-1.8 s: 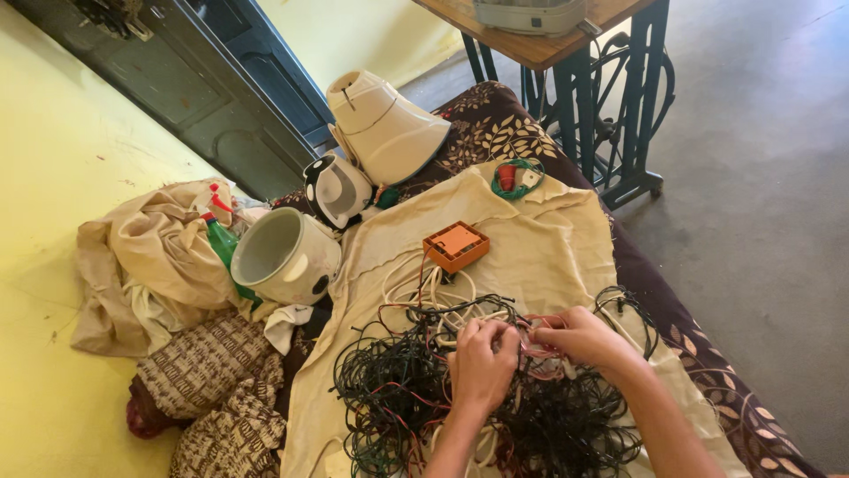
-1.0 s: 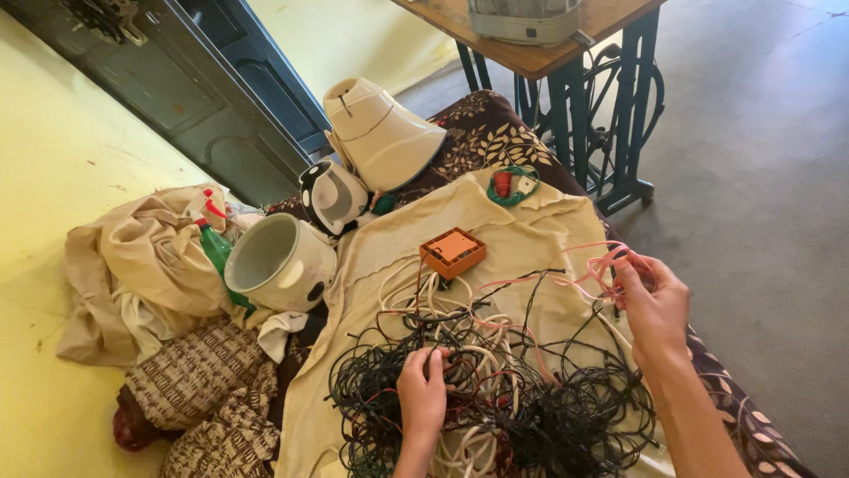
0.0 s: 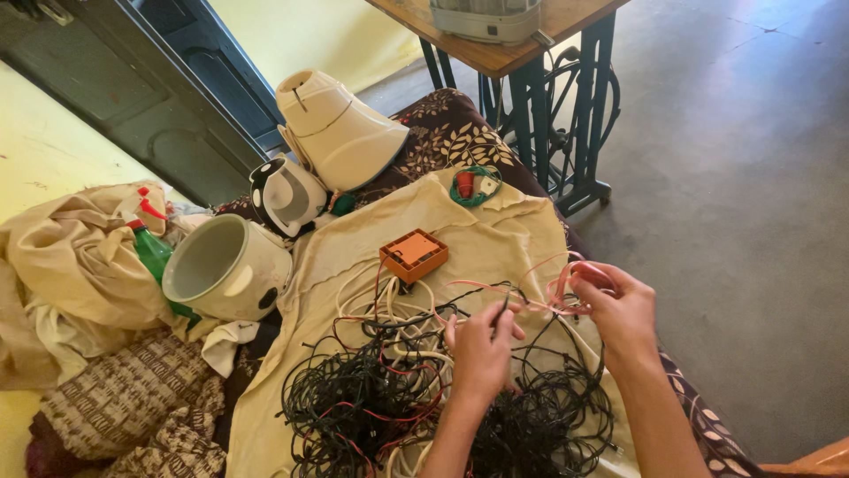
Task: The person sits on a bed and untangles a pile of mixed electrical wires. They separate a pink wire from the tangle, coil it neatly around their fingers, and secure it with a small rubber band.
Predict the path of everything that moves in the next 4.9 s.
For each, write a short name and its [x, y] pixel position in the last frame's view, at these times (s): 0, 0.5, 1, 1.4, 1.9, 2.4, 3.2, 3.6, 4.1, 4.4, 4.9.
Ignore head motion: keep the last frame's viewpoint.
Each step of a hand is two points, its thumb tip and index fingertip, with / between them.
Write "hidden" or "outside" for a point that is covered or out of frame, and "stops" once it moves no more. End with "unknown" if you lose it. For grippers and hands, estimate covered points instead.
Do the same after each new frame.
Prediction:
pink cable with red and white plugs: [570, 287] [647, 248] [582, 261] [571, 269] [534, 293] outside outside outside outside outside outside
left hand: [511, 310]/[519, 311] [372, 352]/[385, 340] [509, 374]/[488, 358] [488, 328]/[484, 323] [431, 338]/[439, 324] outside outside outside outside outside outside
right hand: [575, 280]/[576, 267] [665, 256]/[665, 251] [597, 266]/[597, 257] [589, 270]/[584, 261] [560, 298]/[558, 293] [517, 475]/[497, 463] outside outside outside outside outside

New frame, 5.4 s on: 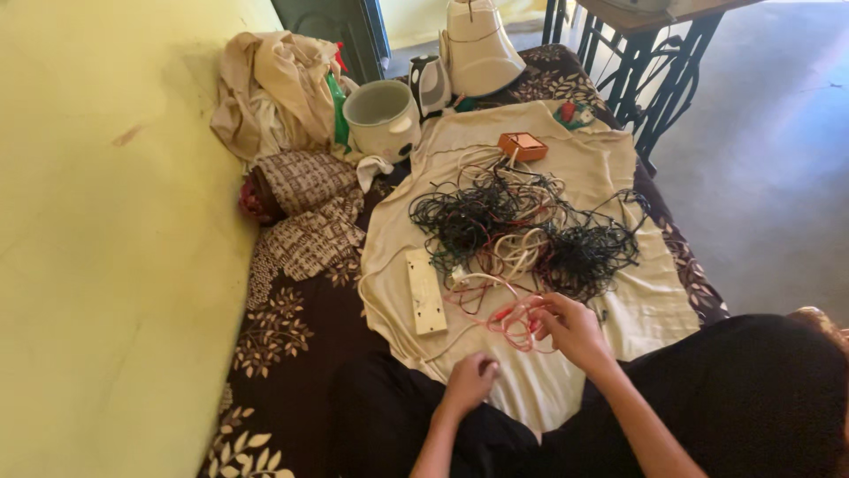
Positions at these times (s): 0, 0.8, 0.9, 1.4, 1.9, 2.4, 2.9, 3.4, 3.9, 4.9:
pink cable with red and white plugs: [520, 323] [524, 346] [523, 343] [519, 354] [519, 363] [518, 368] [517, 365] [523, 368] [526, 373] [526, 375]
left hand: [495, 366]/[495, 364] [506, 349]/[510, 341] [497, 349]/[498, 339] [508, 366]/[505, 353] [511, 383]/[508, 361] [504, 381]/[502, 361] [504, 379]/[484, 359] [519, 385]/[506, 364] [526, 391]/[516, 364] [528, 390]/[523, 382]
right hand: [540, 314]/[537, 304] [550, 335]/[550, 328] [548, 337]/[546, 330] [546, 347]/[543, 341] [551, 358]/[543, 348] [548, 370]/[540, 357] [539, 376]/[537, 365] [544, 381]/[537, 373] [540, 392]/[538, 371] [538, 391]/[530, 371]

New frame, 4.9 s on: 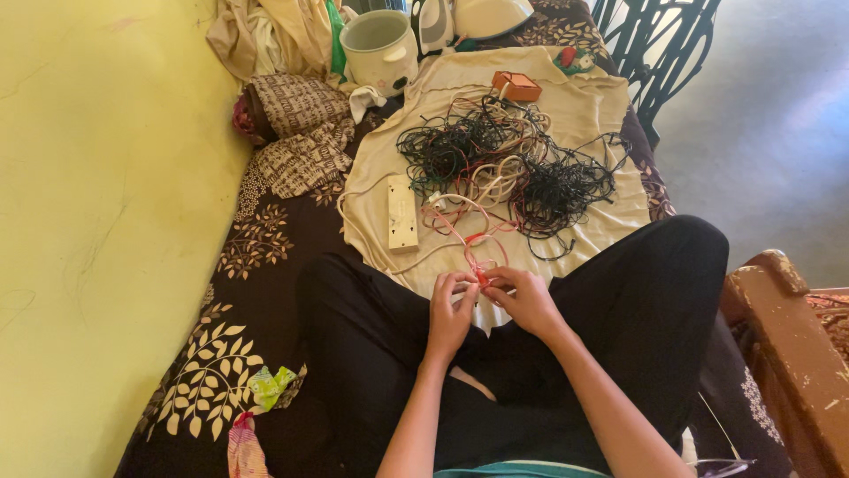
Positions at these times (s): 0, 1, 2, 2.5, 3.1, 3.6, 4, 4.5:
pink cable with red and white plugs: [478, 275] [453, 276] [461, 269] [464, 259] [472, 268] [476, 265] [475, 259] [479, 266]
left hand: [476, 285]/[473, 279] [430, 269]/[444, 275] [445, 269]/[454, 267] [459, 273]/[457, 271] [467, 283]/[469, 281] [458, 280]/[466, 281] [460, 280]/[458, 265] [467, 285]/[470, 265]
right hand: [487, 291]/[484, 275] [471, 293]/[470, 287] [483, 285]/[477, 283] [498, 261]/[514, 263] [487, 273]/[487, 270] [500, 266]/[494, 264] [504, 264]/[497, 264] [520, 260]/[504, 264]

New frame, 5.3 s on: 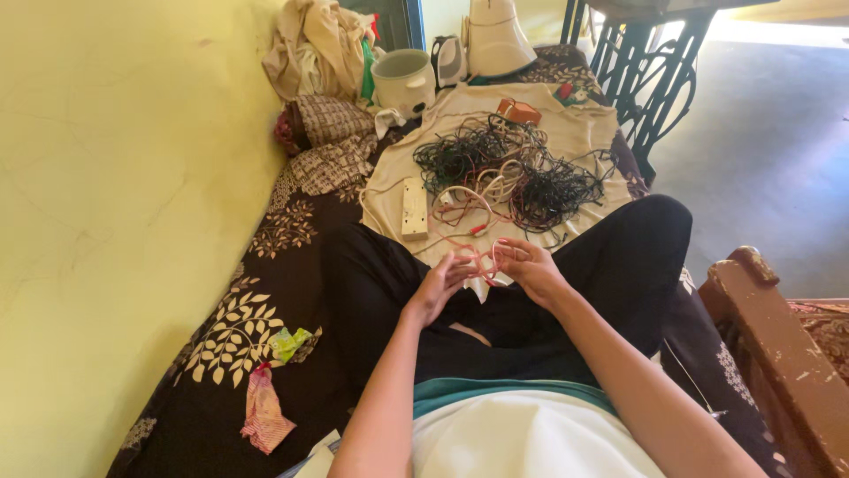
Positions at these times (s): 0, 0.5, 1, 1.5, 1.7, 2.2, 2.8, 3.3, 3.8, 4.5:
pink cable with red and white plugs: [482, 262] [478, 275] [477, 271] [478, 277] [481, 277] [482, 253] [473, 229] [468, 208] [469, 226] [463, 232]
left hand: [451, 252]/[473, 258] [475, 273]/[476, 265] [476, 281]/[482, 276] [491, 313]/[497, 311] [487, 297]/[493, 304] [429, 257]/[441, 254] [433, 201]/[445, 197] [457, 181]/[467, 179] [454, 206]/[466, 206] [449, 213]/[460, 212]
right hand: [503, 264]/[499, 240] [507, 277]/[492, 265] [515, 287]/[497, 283] [513, 292]/[495, 286] [511, 267]/[507, 261] [539, 241]/[535, 233] [503, 213]/[495, 224] [481, 219]/[475, 216] [473, 234]/[476, 235] [484, 195]/[475, 197]

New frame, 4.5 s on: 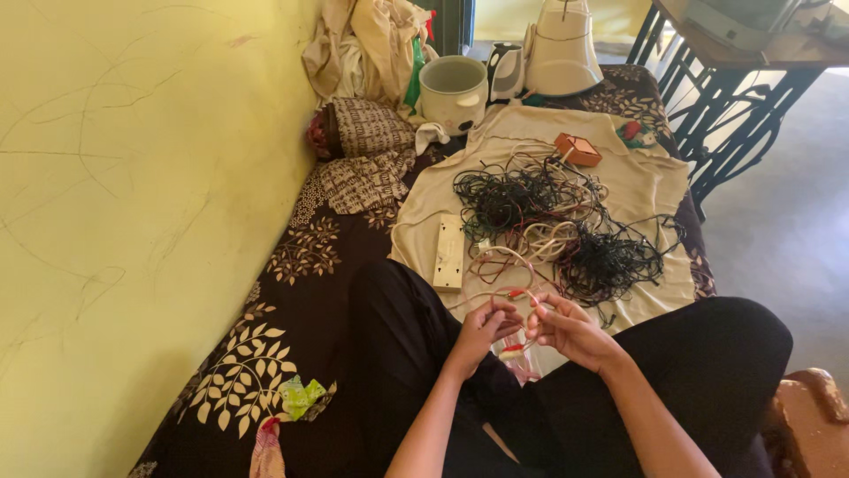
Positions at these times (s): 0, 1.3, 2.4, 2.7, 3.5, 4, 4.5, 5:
pink cable with red and white plugs: [517, 337] [508, 315] [525, 283] [542, 291] [557, 286] [560, 274] [564, 294] [562, 298]
left hand: [503, 311]/[515, 308] [486, 303]/[492, 282] [440, 272]/[445, 279] [505, 294]/[520, 297] [553, 303]/[573, 287] [564, 309]/[581, 296] [542, 293]/[548, 281] [537, 308]/[550, 286]
right hand: [547, 305]/[537, 303] [523, 296]/[513, 320] [575, 274]/[551, 283] [590, 269]/[551, 273] [568, 287]/[571, 274] [565, 273]/[578, 262] [594, 278]/[590, 267] [597, 278]/[594, 269]

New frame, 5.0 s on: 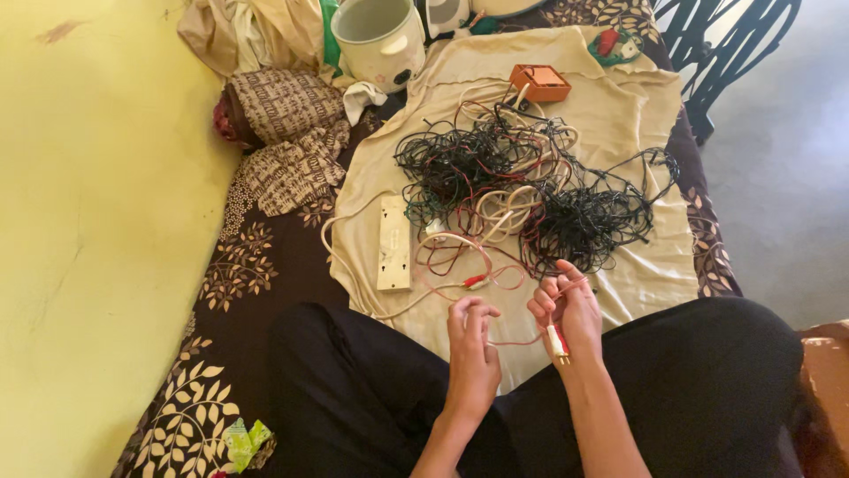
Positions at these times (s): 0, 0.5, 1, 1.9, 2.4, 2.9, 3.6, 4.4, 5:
pink cable with red and white plugs: [517, 319] [510, 327] [511, 323] [465, 315] [428, 305] [384, 296] [500, 313] [472, 342] [569, 344]
left hand: [483, 343]/[494, 314] [501, 345]/[507, 328] [532, 352]/[516, 302] [460, 313]/[461, 307] [399, 292]/[412, 285] [324, 275]/[333, 262] [499, 315]/[507, 316] [470, 313]/[477, 298] [436, 301]/[436, 300]
right hand: [564, 279]/[560, 266] [573, 281]/[569, 272] [537, 290]/[533, 279] [487, 312]/[491, 299] [482, 303]/[488, 292] [509, 316]/[493, 315] [468, 358]/[450, 349] [482, 301]/[475, 293] [726, 263]/[716, 250]

